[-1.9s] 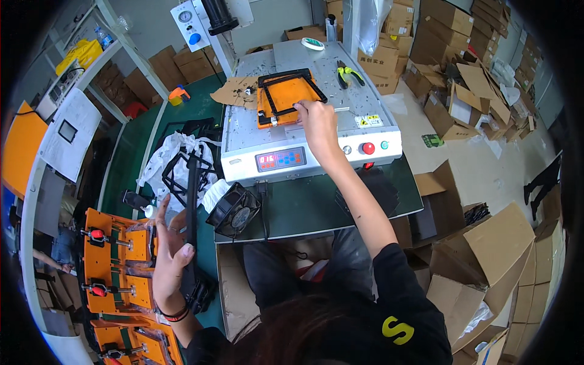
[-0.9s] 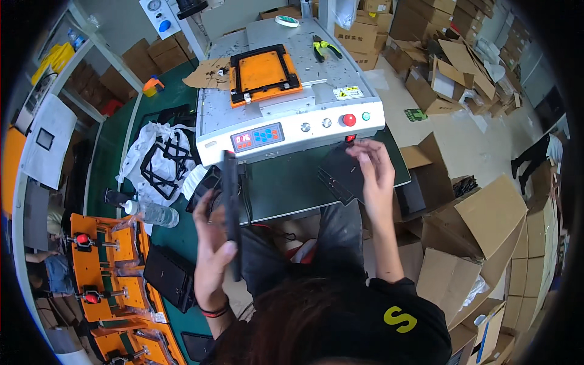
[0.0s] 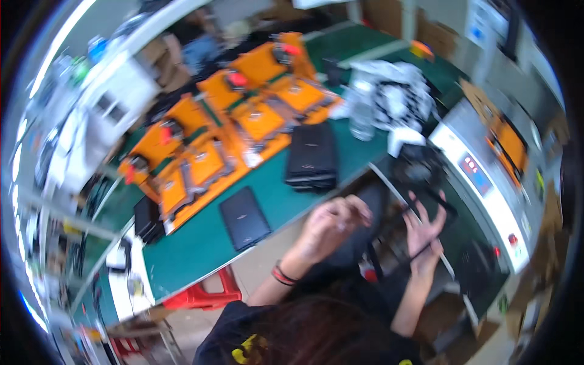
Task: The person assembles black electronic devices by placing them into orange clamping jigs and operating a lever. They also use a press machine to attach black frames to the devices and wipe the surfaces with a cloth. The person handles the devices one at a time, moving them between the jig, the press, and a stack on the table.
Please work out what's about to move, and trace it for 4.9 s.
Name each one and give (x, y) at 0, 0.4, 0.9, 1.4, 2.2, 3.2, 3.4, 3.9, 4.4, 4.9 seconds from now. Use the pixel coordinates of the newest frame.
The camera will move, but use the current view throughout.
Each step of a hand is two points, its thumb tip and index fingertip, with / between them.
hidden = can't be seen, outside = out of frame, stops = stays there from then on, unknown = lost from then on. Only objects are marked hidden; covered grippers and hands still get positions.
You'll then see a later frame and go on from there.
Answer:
black plastic frame: (412, 233) (403, 230) (410, 251) (417, 276) (405, 245) (383, 205) (359, 200) (359, 199) (366, 209) (358, 210)
black solar panel: (478, 266) (478, 266) (478, 266) (478, 266) (476, 269) (423, 252) (402, 245) (367, 207) (366, 209) (357, 211)
left hand: (342, 219)/(342, 227) (324, 205)/(329, 212) (351, 221)/(354, 227) (404, 246)/(411, 294) (382, 218)/(430, 235) (370, 240)/(383, 195) (351, 214)/(365, 185) (350, 216)/(380, 186) (347, 231)/(387, 195) (340, 211)/(380, 196)
right hand: (439, 242)/(440, 192) (429, 234)/(426, 190) (447, 254)/(432, 205) (446, 299)/(451, 233) (466, 287)/(488, 278) unknown

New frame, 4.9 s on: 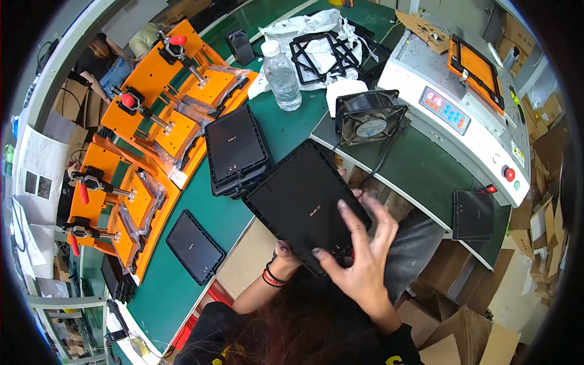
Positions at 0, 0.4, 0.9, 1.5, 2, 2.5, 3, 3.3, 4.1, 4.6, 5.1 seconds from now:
black plastic frame: (307, 205) (314, 198) (281, 208) (258, 293) (254, 319) (181, 254) (160, 247) (171, 228) (141, 251) (144, 249) (131, 254)
black solar panel: (307, 205) (314, 198) (282, 207) (261, 291) (257, 317) (183, 253) (164, 246) (176, 225) (143, 250) (146, 247) (135, 251)
left hand: (279, 220)/(333, 172) (287, 197)/(280, 171) (254, 213)/(236, 187) (181, 282)/(216, 247) (211, 296)/(171, 268) (173, 280)/(178, 255) (130, 288)/(129, 264) (103, 228)/(82, 236) (62, 252)/(64, 246) (103, 238)/(114, 246) (109, 237)/(115, 242)
right hand: (322, 247)/(352, 199) (352, 224)/(342, 212) (322, 219)/(316, 205) (305, 277)/(309, 269) (282, 274)/(270, 271) (234, 290)/(215, 266) (192, 265)/(179, 249) (200, 246)/(189, 229) (147, 261)/(143, 255) (142, 255)/(145, 254) (129, 252)/(135, 259)

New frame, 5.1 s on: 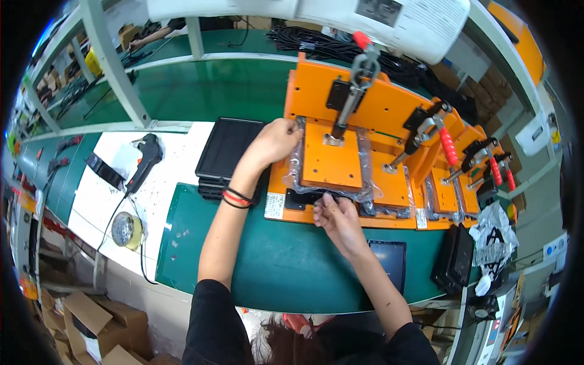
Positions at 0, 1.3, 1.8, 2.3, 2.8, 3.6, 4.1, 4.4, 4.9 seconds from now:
black plastic frame: (324, 195) (325, 188) (324, 188) (317, 190) (304, 188) (323, 281) (381, 278) (370, 279) (372, 284)
black solar panel: (324, 195) (325, 188) (324, 188) (317, 190) (304, 188) (323, 281) (381, 278) (370, 279) (372, 284)
left hand: (301, 130)/(290, 139) (322, 115)/(333, 116) (316, 115)/(328, 114) (300, 109)/(308, 109) (286, 115)/(304, 113) (295, 118)/(295, 126) (399, 234)/(423, 221) (348, 183)/(417, 209) (398, 214)/(402, 224)
right hand: (328, 193)/(317, 203) (335, 191)/(334, 194) (333, 191)/(327, 192) (314, 192)/(308, 199) (300, 191)/(293, 199) (325, 326)/(314, 331) (383, 317)/(399, 303) (374, 330)/(382, 321) (366, 332)/(375, 321)

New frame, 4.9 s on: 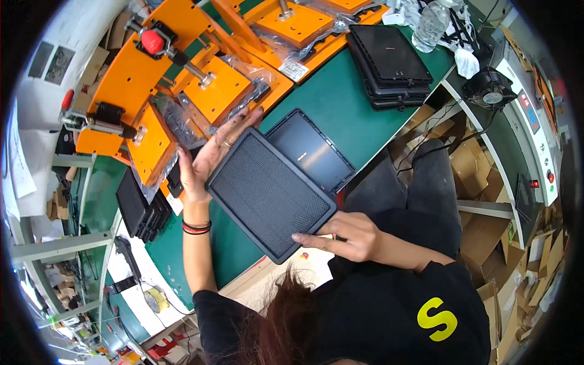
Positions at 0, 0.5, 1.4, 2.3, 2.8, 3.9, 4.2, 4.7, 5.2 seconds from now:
black plastic frame: (270, 194) (308, 158) (299, 163) (284, 156) stops
black solar panel: (270, 194) (308, 158) (299, 163) (284, 156) stops
red-handled clamp lever: (68, 99) (68, 99) (68, 99) (68, 99) (53, 126) hidden hidden hidden hidden
left hand: (172, 147)/(245, 113) (277, 113)/(294, 111) (272, 122)/(268, 97) (184, 70)/(148, 62) (26, 128)/(46, 116) (405, 100)/(405, 97) (513, 130)/(518, 130) (507, 136)/(510, 144) (449, 97)/(447, 80)
right hand: (319, 242)/(298, 234) (337, 202)/(327, 192) (359, 193)/(347, 178) (473, 165)/(466, 150) (448, 159)/(438, 151) (483, 170)/(485, 148) (538, 190)/(535, 179) unknown

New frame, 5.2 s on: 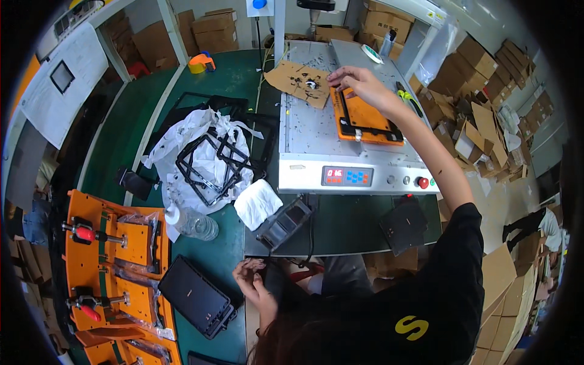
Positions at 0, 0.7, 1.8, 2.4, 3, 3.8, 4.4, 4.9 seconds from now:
small white cloth scrap: hidden hidden (212, 119) (244, 80) (468, 154) (454, 160) (453, 160) (439, 163)
left hand: (256, 274)/(244, 259) (244, 255)/(233, 247) (217, 117)/(211, 114) (223, 109)/(198, 97) outside outside outside outside
right hand: (343, 80)/(331, 78) (218, 113)/(207, 103) (215, 116)/(214, 111) (247, 78)/(242, 78) (471, 148)/(464, 146) (458, 158)/(451, 155) (458, 159)/(451, 155) (443, 160)/(435, 157)

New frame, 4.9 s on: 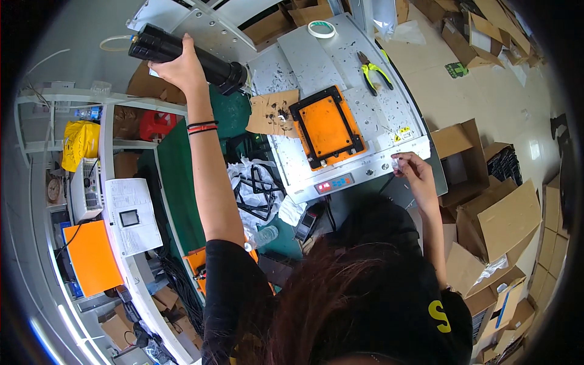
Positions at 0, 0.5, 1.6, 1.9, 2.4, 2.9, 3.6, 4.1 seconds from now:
small white cloth scrap: (397, 165) (342, 167) (271, 80) (269, 82) (267, 83) (276, 68) (276, 71) (262, 86)
left hand: (188, 35)/(158, 47) (276, 223)/(276, 220) (289, 266)/(294, 259) (290, 264)/(295, 257) (289, 257)/(296, 251) (291, 248)/(295, 243) (289, 257)/(295, 251) (288, 256)/(293, 250)
right hand: (400, 161)/(394, 159) (339, 165)/(337, 162) (272, 75)/(272, 75) (271, 77)/(270, 76) (271, 84)/(270, 78) (277, 68)/(278, 63) (275, 73)/(277, 68) (266, 89)/(266, 82)

